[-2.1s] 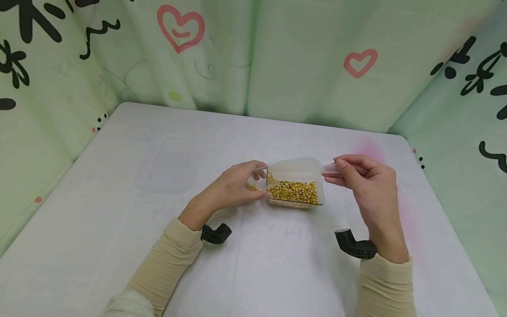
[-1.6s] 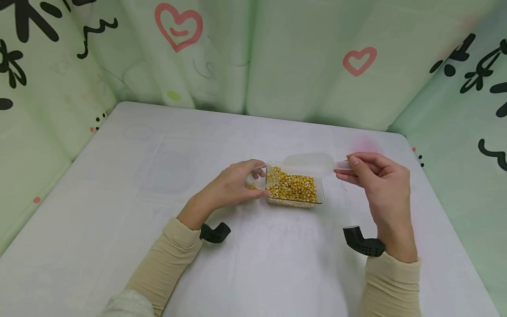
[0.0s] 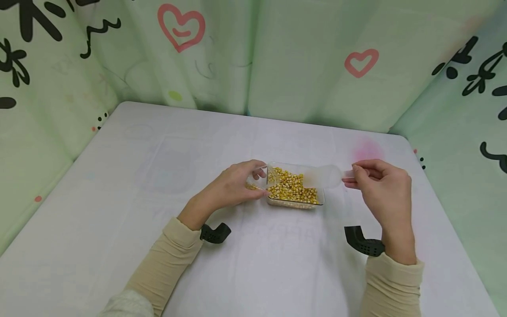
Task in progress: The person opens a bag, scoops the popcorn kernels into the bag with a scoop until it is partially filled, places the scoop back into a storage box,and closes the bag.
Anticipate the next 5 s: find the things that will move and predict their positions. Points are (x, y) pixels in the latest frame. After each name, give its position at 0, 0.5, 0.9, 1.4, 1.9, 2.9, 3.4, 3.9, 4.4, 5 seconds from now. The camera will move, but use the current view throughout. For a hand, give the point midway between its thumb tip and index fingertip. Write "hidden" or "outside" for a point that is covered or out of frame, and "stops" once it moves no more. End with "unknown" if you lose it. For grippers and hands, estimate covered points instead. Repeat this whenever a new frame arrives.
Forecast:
translucent plastic scoop: (326, 177) (323, 180) (318, 181) (313, 181) (310, 181) (306, 186) (302, 185) stops
right hand: (358, 167) (352, 170) (345, 171) (340, 170) (337, 170) (335, 176) (330, 177) (325, 177) (324, 174) (327, 173)

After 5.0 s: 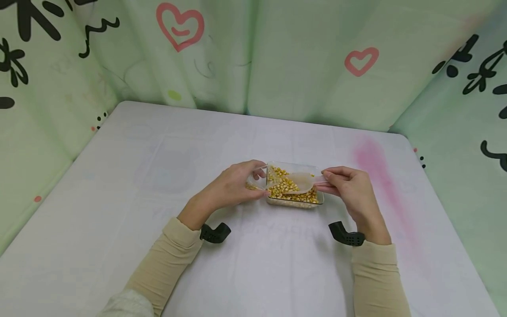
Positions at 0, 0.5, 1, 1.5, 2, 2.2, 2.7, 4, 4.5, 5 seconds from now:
translucent plastic scoop: (299, 183) (301, 182) (303, 181) (304, 180) (306, 179) (307, 177) (307, 175) (296, 174) stops
right hand: (327, 172) (330, 173) (332, 173) (336, 172) (340, 171) (342, 170) (344, 168) (332, 164) stops

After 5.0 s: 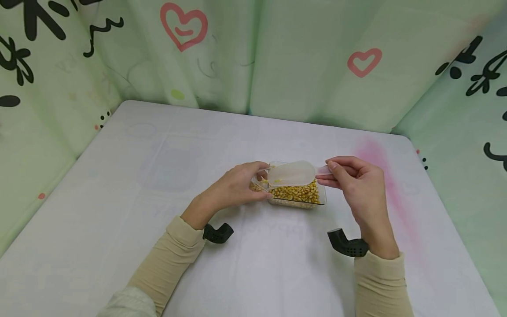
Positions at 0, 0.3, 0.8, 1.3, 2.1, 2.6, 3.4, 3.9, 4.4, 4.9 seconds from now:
translucent plastic scoop: (295, 173) (296, 174) (305, 172) (316, 168) (319, 176) (325, 179) (317, 182) (314, 183) (311, 183) (305, 184)
right hand: (332, 164) (333, 164) (343, 162) (356, 162) (352, 166) (354, 168) (344, 172) (341, 172) (339, 173) (333, 175)

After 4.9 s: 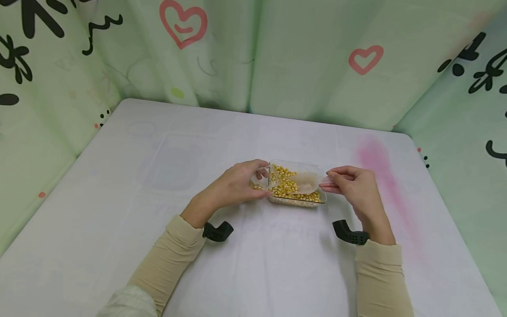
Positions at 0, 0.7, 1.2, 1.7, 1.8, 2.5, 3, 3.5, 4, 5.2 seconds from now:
translucent plastic scoop: (305, 182) (299, 181) (298, 181) (300, 181) (301, 181) (304, 178) (307, 176) (310, 175) (311, 171) (302, 172)
right hand: (333, 173) (326, 170) (326, 171) (328, 172) (329, 171) (334, 170) (339, 169) (342, 169) (348, 166) (338, 162)

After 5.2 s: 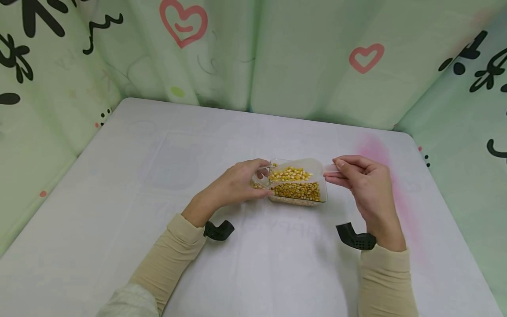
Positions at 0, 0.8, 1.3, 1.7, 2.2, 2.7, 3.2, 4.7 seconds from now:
translucent plastic scoop: (303, 171) (300, 171) (299, 171) (301, 171) (313, 167) (315, 167) (310, 177) (310, 181)
small clear plastic zip bag: (261, 179) (261, 179) (261, 179) (262, 179) (261, 180) (259, 181) (253, 181) (249, 180)
left hand: (278, 179) (277, 179) (277, 179) (278, 179) (277, 177) (276, 176) (271, 167) (259, 153)
right hand: (338, 162) (339, 161) (338, 161) (340, 161) (352, 160) (353, 160) (344, 167) (348, 159)

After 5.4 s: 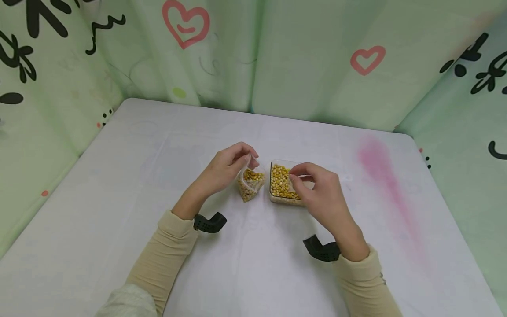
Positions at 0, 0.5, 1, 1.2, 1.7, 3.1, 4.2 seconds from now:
left hand: (260, 158) (260, 158) (260, 157) (257, 156) (247, 152) (251, 162) (255, 168)
right hand: (296, 176) (267, 192) (265, 190) (268, 185) (283, 164) (280, 166) (289, 171)

